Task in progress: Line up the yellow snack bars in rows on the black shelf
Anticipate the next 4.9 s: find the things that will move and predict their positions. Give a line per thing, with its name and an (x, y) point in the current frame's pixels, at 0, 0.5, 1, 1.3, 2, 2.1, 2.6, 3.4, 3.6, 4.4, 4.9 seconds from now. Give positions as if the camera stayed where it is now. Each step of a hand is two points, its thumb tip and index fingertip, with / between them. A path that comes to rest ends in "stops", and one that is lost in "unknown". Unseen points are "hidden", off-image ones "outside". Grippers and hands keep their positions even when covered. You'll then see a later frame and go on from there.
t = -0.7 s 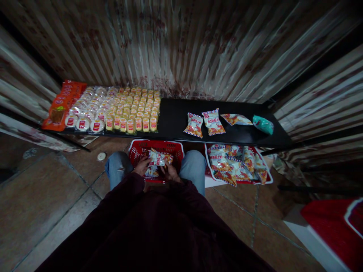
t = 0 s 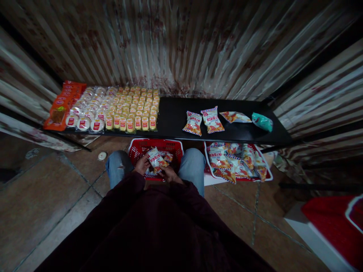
white and orange snack bag with striped edges: (158, 161) (155, 162) (159, 158) (160, 157) (158, 156) (158, 156) (158, 155) (162, 145) (163, 145) (170, 137) (171, 127)
left hand: (149, 154)/(149, 155) (149, 155)/(149, 156) (154, 150)/(150, 151) (153, 150)/(153, 152) (159, 152)/(158, 151) (159, 152)/(158, 151) (156, 153)/(159, 152) (158, 142)/(163, 141) (157, 141)/(162, 141) (164, 138)/(165, 133) (166, 133)/(169, 125)
right hand: (159, 165)/(161, 164) (160, 161)/(159, 161) (163, 159)/(162, 156) (164, 158)/(165, 155) (165, 158)/(164, 153) (165, 159)/(164, 154) (164, 158)/(165, 153) (171, 150)/(167, 145) (171, 147)/(168, 143) (170, 140)/(172, 134) (172, 133)/(175, 129)

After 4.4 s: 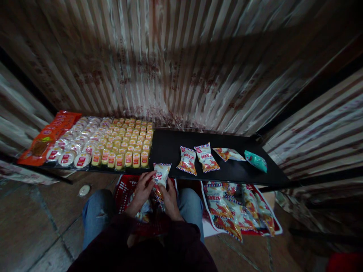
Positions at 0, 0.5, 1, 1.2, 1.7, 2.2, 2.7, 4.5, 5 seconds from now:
white and orange snack bag with striped edges: (161, 178) (163, 165) (164, 156) (164, 154) (165, 151) (165, 144) (164, 136) (160, 127) (159, 127)
left hand: (154, 180)/(156, 172) (157, 173)/(160, 163) (159, 164)/(160, 154) (160, 161)/(161, 152) (163, 158)/(163, 150) (165, 148)/(163, 143) (166, 140)/(164, 137) (164, 134)/(164, 131) unknown
right hand: (160, 184)/(163, 174) (163, 172)/(167, 166) (168, 163)/(170, 156) (168, 159)/(170, 154) (169, 156)/(170, 152) (167, 148)/(168, 145) (167, 141)/(168, 138) unknown

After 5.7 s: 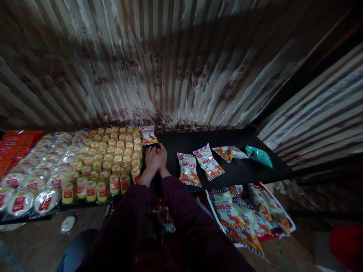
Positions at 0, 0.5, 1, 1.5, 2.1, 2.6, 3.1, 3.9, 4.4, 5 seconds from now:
white and orange snack bag with striped edges: (166, 219) (166, 219) (158, 216) (150, 213) (152, 213) (154, 217) (154, 223) (156, 221) (155, 223) (157, 224)
left hand: (157, 150)/(160, 148) (158, 186)/(163, 181) (157, 225)/(159, 217) (158, 227)/(157, 223) (154, 230)/(150, 230) (152, 236)/(148, 226) (148, 235)/(146, 231) (150, 232)/(144, 221) (148, 237)/(150, 229) (153, 233)/(150, 226)
right hand: (156, 150)/(156, 145) (158, 184)/(153, 176) (161, 223)/(157, 213) unknown

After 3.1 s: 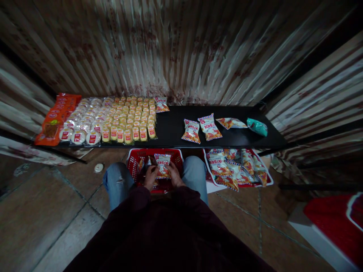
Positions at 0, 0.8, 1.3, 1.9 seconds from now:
left hand: (159, 166)/(158, 167) (161, 163)/(157, 159) (160, 165)/(161, 161) (163, 162)/(161, 161)

